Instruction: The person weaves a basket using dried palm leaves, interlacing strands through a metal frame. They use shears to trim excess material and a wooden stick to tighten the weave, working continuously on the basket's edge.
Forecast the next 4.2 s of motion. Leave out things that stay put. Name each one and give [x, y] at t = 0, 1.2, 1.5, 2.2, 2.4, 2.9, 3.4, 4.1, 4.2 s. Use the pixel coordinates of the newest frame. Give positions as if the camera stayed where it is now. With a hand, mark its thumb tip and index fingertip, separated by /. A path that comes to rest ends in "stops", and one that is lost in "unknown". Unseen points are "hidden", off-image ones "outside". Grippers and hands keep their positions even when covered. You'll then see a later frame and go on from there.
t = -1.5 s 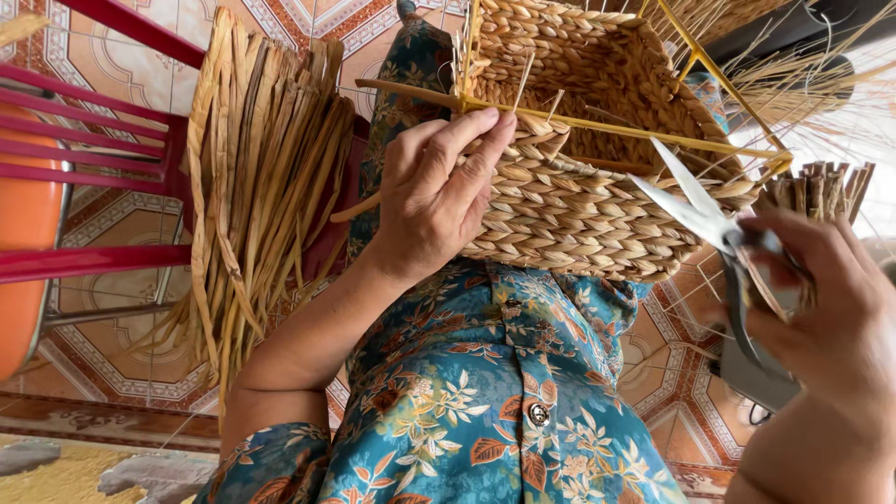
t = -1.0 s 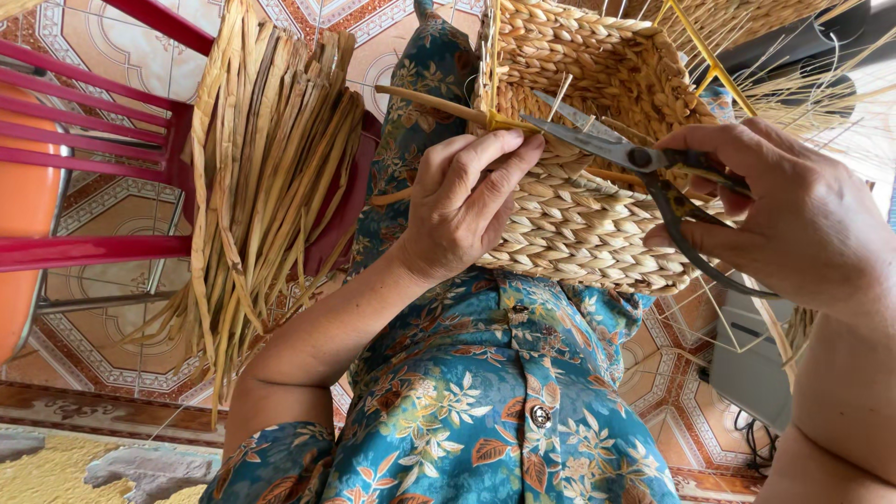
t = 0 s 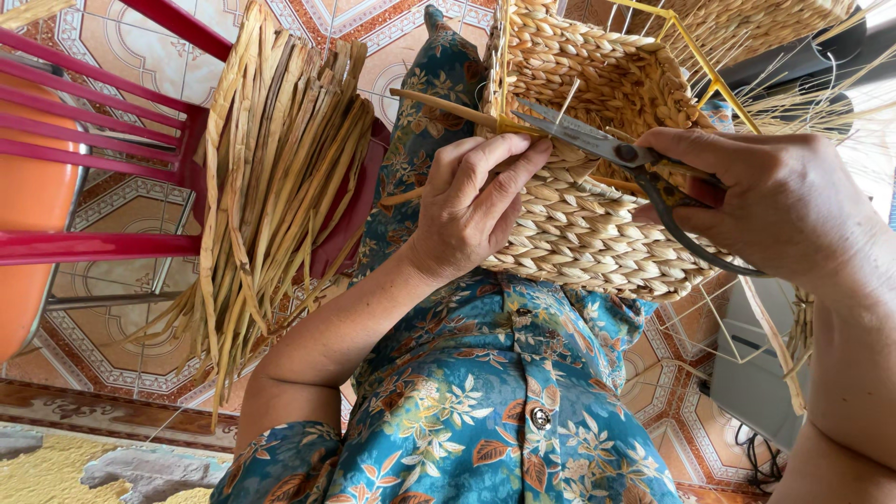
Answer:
metal shears: [630, 154] [559, 251] [555, 253] [587, 256] [682, 230] [661, 223] [632, 221] [687, 229] [779, 226]
left hand: [520, 180]/[544, 145] [502, 186]/[537, 153] [512, 174]/[535, 138] [557, 118]/[561, 92] [581, 137]/[562, 134] [541, 176]/[531, 163] [523, 160]/[519, 163] [474, 99]/[471, 95] [446, 90]/[443, 83]
right hand: [647, 213]/[652, 141] [584, 229]/[557, 214] [584, 219]/[579, 216] [594, 236]/[598, 183] [647, 239]/[680, 185] [648, 271]/[682, 206] [628, 267]/[650, 197] [680, 254]/[700, 209] [735, 251]/[766, 217]

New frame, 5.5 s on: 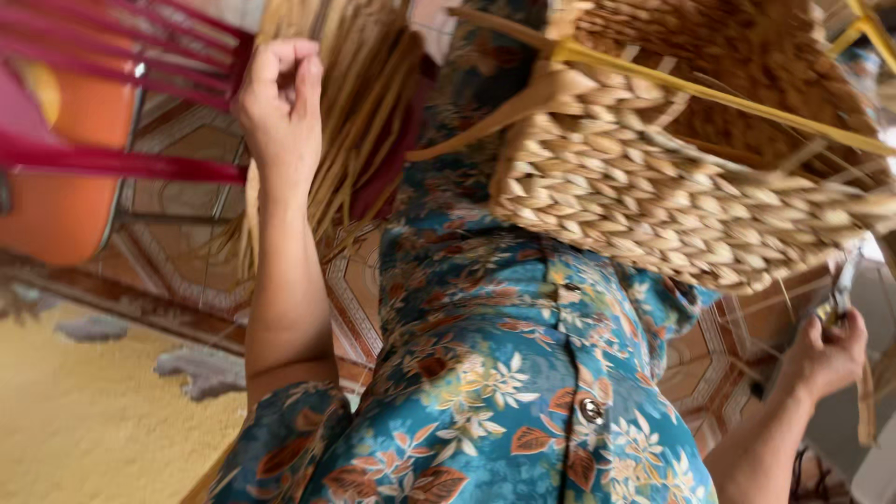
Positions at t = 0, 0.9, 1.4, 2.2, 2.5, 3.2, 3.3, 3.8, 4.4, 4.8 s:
woven basket with yellow metal frame: [686, 147] [686, 147] [686, 147] [694, 129] [696, 131] [706, 132] [707, 132] [706, 129] [702, 128] [721, 138]
metal shears: [839, 297] [812, 315] stops
long dried palm leaf strand: hidden [274, 59] [320, 190] [307, 83] [316, 76] [331, 106] [330, 122] [348, 96] [348, 79] [351, 100]
short dried palm leaf strand: [483, 129] [483, 129] [483, 129] [483, 129] [483, 129] [483, 129] [483, 129] [483, 129] [530, 104] [669, 51]
left hand: [314, 64]/[312, 58] [298, 48]/[301, 35] [489, 247]/[511, 195] [525, 100]/[529, 74] [554, 91]/[550, 73] [567, 103]/[570, 87] [574, 99]/[576, 84] [579, 108]/[566, 62] [541, 148]/[540, 101] [593, 108]/[577, 86]
right hand: [811, 316]/[848, 301] outside [571, 242]/[602, 212] [586, 100]/[599, 76] [597, 98]/[605, 71] [622, 104]/[626, 79] [629, 99]/[632, 82] [625, 116]/[634, 83] [623, 128]/[627, 98] [598, 114]/[619, 100]

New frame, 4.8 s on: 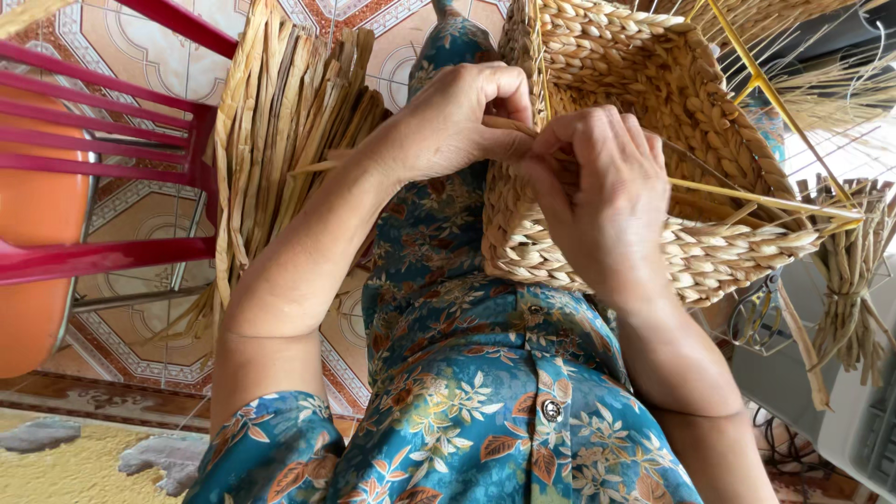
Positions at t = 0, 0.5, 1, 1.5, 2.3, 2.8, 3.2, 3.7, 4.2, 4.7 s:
woven basket with yellow metal frame: [651, 154] [605, 151] [556, 131] [537, 120] [499, 108] [502, 105] [503, 99] [505, 107] [509, 109] [512, 108]
long dried palm leaf strand: [319, 167] [549, 149] [593, 245] [565, 262] [553, 236] [564, 245] [483, 237] [555, 232] [560, 235] [469, 29]
short dried palm leaf strand: [603, 106] [733, 40] [738, 117] [710, 167] [873, 109] [780, 131] [684, 82] [685, 92] [686, 103] [743, 139]
left hand: [541, 148]/[525, 131] outside [425, 60]/[414, 37] [447, 76]/[414, 32] [756, 134]/[747, 126] [699, 135]/[693, 112] [697, 143]/[702, 130] [734, 93]/[743, 100] [736, 162]/[753, 144] [675, 104]/[663, 95]
right hand: [548, 157]/[565, 146] [888, 150]/outside [882, 164]/[892, 159] [782, 176]/[789, 161] [777, 132]/[789, 136] [763, 134]/[773, 139] [764, 145]/[783, 127] [754, 118]/[770, 117] [745, 117]/[754, 115] [740, 141]/[757, 133]

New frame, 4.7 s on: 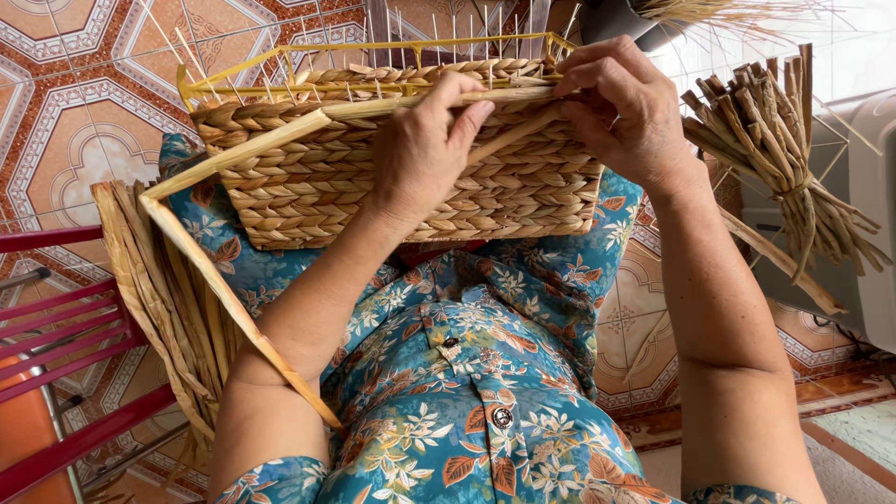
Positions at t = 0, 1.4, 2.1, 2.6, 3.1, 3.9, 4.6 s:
long dried palm leaf strand: [266, 143] [249, 132] [447, 242] [475, 216] [539, 128] [421, 29] [296, 143]
short dried palm leaf strand: [511, 136] [486, 39] [533, 35] [459, 112] hidden hidden hidden
left hand: [490, 101]/[482, 95] [554, 122]/[521, 109] [542, 99]/[534, 82] [514, 112]/[497, 107] [530, 127]/[518, 113] [515, 96]/[498, 88] [523, 118]/[508, 86]
right hand: [569, 103]/[572, 93] [552, 77]/[564, 74] [571, 74]/[578, 76] [550, 92]/[548, 93] [547, 85]/[552, 72] [527, 77]/[538, 73] [528, 83]/[527, 76]

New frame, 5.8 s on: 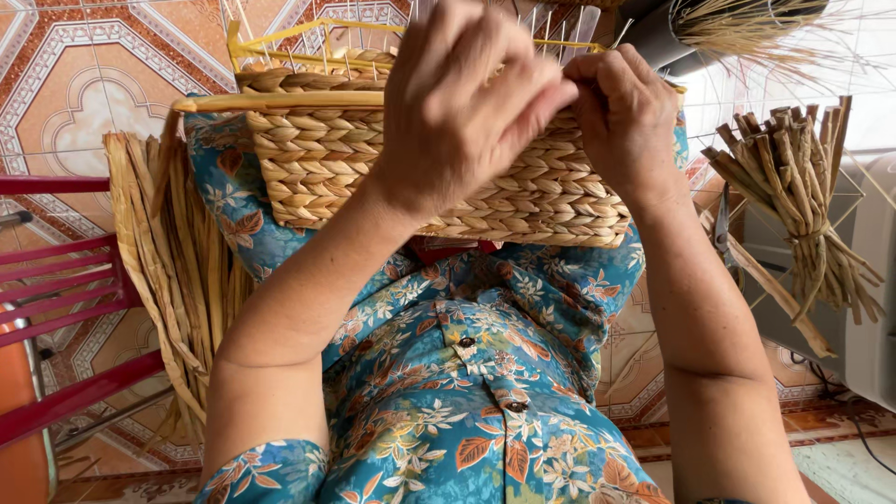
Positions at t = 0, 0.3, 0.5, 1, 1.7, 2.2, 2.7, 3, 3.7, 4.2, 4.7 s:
woven basket with yellow metal frame: [448, 140] [441, 142] [446, 142] [449, 138] [472, 136] [476, 132] [462, 131] [462, 131] [468, 130] [462, 131] [463, 136]
long dried palm leaf strand: [294, 101] [312, 151] [343, 188] [337, 210] [348, 199] [348, 199] [348, 199] [348, 199] [365, 172] [359, 174] [328, 128]
long dried palm leaf strand: hidden hidden hidden hidden [153, 294] [179, 252] [311, 244] [322, 237] [274, 276] [266, 300] [276, 269]
left hand: [561, 106]/[531, 92] [548, 77]/[546, 79] [556, 92]/[555, 98] [483, 87]/[462, 89] [133, 179]/[122, 176] [102, 125]/[110, 129] [492, 210]/[485, 176] [534, 155]/[528, 141] [566, 113]/[556, 101] [561, 98]/[551, 87] [515, 106]/[526, 92]
right hand: [569, 82]/[577, 79] [577, 80]/[585, 77] [578, 79]/[580, 74] [570, 74]/[579, 79] [655, 141]/[649, 140] [651, 140]/[648, 128] [519, 206]/[534, 198] [589, 156]/[591, 136] [582, 125]/[598, 129] [562, 108]/[581, 113] [587, 73]/[586, 58]

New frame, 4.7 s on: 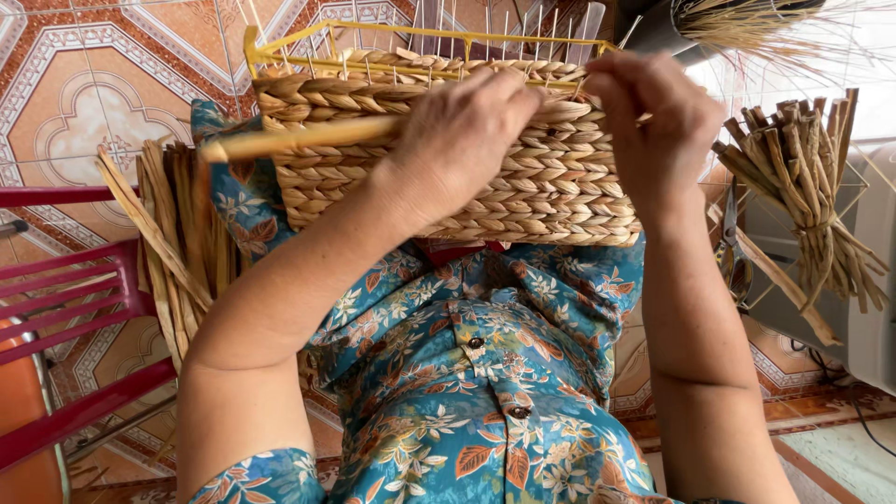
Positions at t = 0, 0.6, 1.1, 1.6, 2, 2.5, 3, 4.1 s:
long dried palm leaf strand: [322, 134] [326, 121] [314, 22] [341, 182] [328, 171] [270, 169] [308, 161] [348, 204]
long dried palm leaf strand: [272, 278] [282, 240] [258, 284] [393, 203] [498, 140] [421, 218] [265, 254] [255, 195]
left hand: [514, 105]/[525, 91] [527, 74]/[524, 72] [542, 73]/[531, 75] [547, 102]/[554, 94] [493, 102]/[460, 97] [435, 119]/[407, 126] [493, 87]/[491, 73] [506, 103]/[493, 69]
right hand: [589, 73]/[588, 58] [561, 84]/[562, 84] [566, 65]/[575, 66] [554, 66]/[557, 74] [555, 73]/[573, 75] [549, 73]/[560, 78] [542, 95]/[543, 82] [527, 67]/[517, 65]

